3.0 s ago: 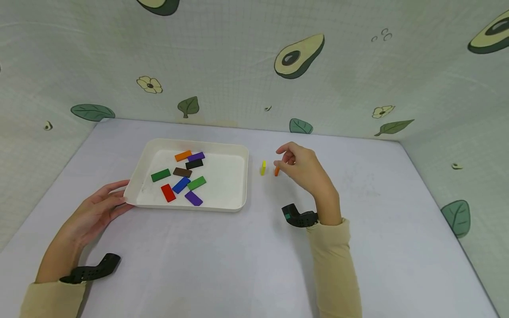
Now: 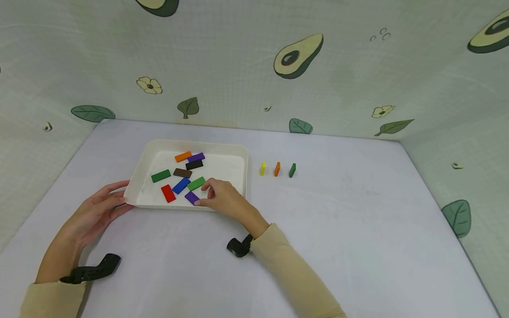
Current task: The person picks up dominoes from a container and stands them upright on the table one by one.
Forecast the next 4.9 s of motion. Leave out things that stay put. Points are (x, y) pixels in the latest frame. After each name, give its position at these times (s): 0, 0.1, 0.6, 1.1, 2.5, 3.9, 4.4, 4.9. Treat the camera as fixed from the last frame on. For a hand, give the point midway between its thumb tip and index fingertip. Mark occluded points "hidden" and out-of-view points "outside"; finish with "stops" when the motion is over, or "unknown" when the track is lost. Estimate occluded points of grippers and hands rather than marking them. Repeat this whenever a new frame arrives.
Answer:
purple domino: (193, 199) (193, 199) (193, 199) (196, 196) (200, 190) (244, 161) (266, 155) (293, 151)
right hand: (197, 199) (198, 200) (197, 199) (198, 202) (203, 194) (245, 160) (268, 153) (298, 148)

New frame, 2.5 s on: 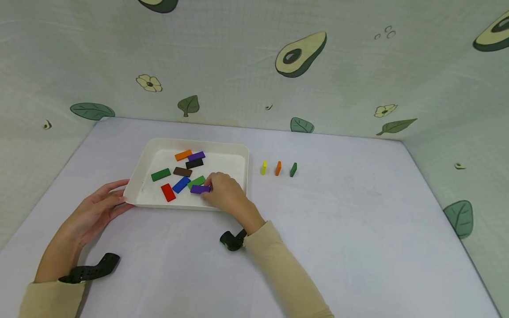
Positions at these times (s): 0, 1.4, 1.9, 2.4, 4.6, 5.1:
purple domino: (200, 189) (244, 161) (267, 156) (294, 151) (308, 172) (308, 173)
right hand: (203, 193) (246, 160) (269, 153) (299, 148) (312, 168) (311, 169)

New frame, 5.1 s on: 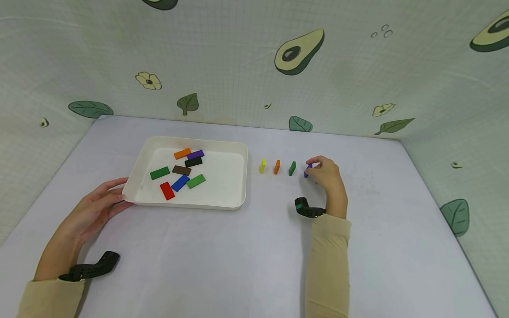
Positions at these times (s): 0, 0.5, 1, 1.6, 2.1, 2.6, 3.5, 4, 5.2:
right hand: (311, 167) (311, 167) (311, 167) (311, 166) (312, 163) (303, 151) (253, 153) (224, 167) (181, 179)

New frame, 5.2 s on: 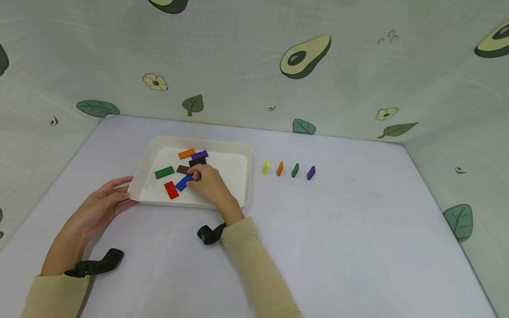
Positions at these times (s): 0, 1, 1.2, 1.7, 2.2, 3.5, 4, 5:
blue domino: (184, 183) (185, 184) (186, 185) (186, 185) (188, 185) (221, 159) (274, 152) (336, 162)
right hand: (186, 179) (185, 183) (187, 184) (190, 186) (192, 186) (225, 159) (281, 152) (345, 160)

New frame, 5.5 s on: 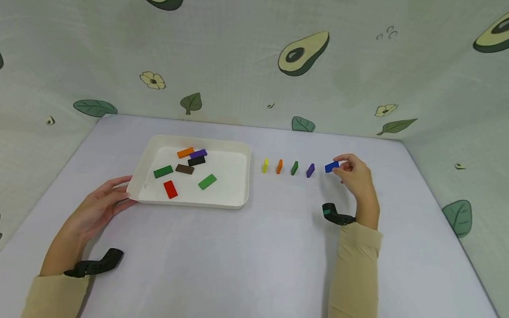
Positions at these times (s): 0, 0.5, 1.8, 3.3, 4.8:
right hand: (339, 164) (333, 169) (332, 168) (304, 153) (258, 164)

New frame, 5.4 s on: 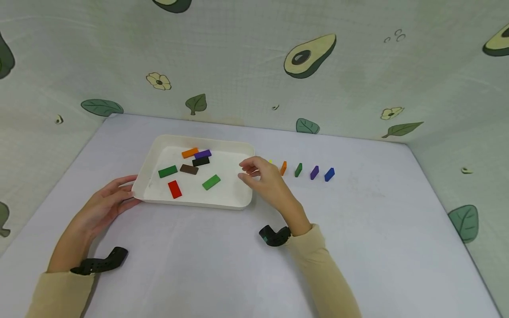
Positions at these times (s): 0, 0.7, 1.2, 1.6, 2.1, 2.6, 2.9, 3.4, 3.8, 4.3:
right hand: (240, 172) (210, 171) (192, 169) stops

